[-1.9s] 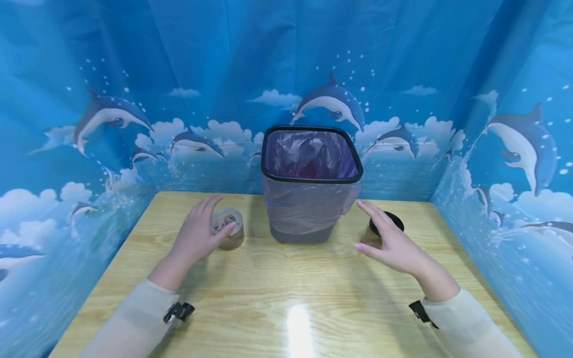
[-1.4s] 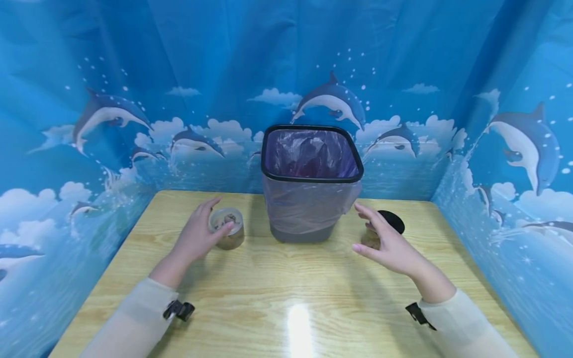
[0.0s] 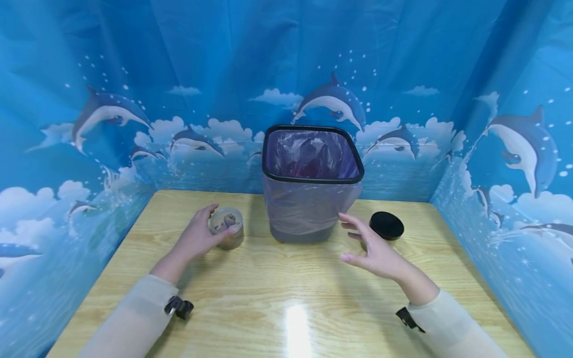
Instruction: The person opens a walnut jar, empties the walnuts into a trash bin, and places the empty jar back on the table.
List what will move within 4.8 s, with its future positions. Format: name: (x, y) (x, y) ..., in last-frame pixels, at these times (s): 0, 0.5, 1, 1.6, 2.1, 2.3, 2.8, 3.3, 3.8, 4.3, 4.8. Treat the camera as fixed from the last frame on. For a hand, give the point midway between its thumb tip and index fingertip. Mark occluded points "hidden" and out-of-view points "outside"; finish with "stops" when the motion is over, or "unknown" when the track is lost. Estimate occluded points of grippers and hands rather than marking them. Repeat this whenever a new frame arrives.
clear plastic jar of walnuts: (228, 231) (228, 231) (228, 231) (228, 231) (228, 231) (230, 232) (233, 234) (236, 236) (238, 238) (242, 241) (247, 243)
clear plastic screw lid: (226, 220) (226, 220) (226, 220) (226, 220) (226, 220) (227, 221) (230, 225) (233, 227) (235, 229) (238, 231) (243, 233)
right hand: (340, 234) (336, 238) (335, 239) (330, 241) (325, 241) (323, 241) (318, 240) (310, 240) (303, 240) (299, 242) (291, 244)

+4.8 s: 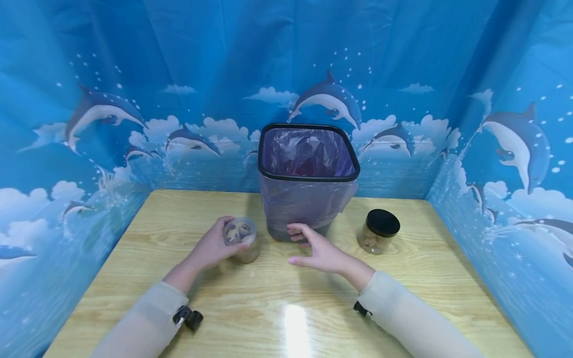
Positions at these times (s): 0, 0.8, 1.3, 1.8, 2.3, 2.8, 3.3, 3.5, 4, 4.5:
clear plastic jar of walnuts: (244, 242) (255, 243) (262, 242) (268, 242) (273, 242) (278, 242) (283, 243) (285, 244) (290, 247) (292, 249)
clear plastic screw lid: (239, 232) (249, 234) (255, 234) (261, 235) (263, 236) (266, 236) (270, 237) (272, 238) (276, 242) (275, 245)
left hand: (239, 230) (249, 231) (256, 232) (261, 234) (264, 235) (265, 234) (268, 236) (271, 237) (279, 241) (281, 245)

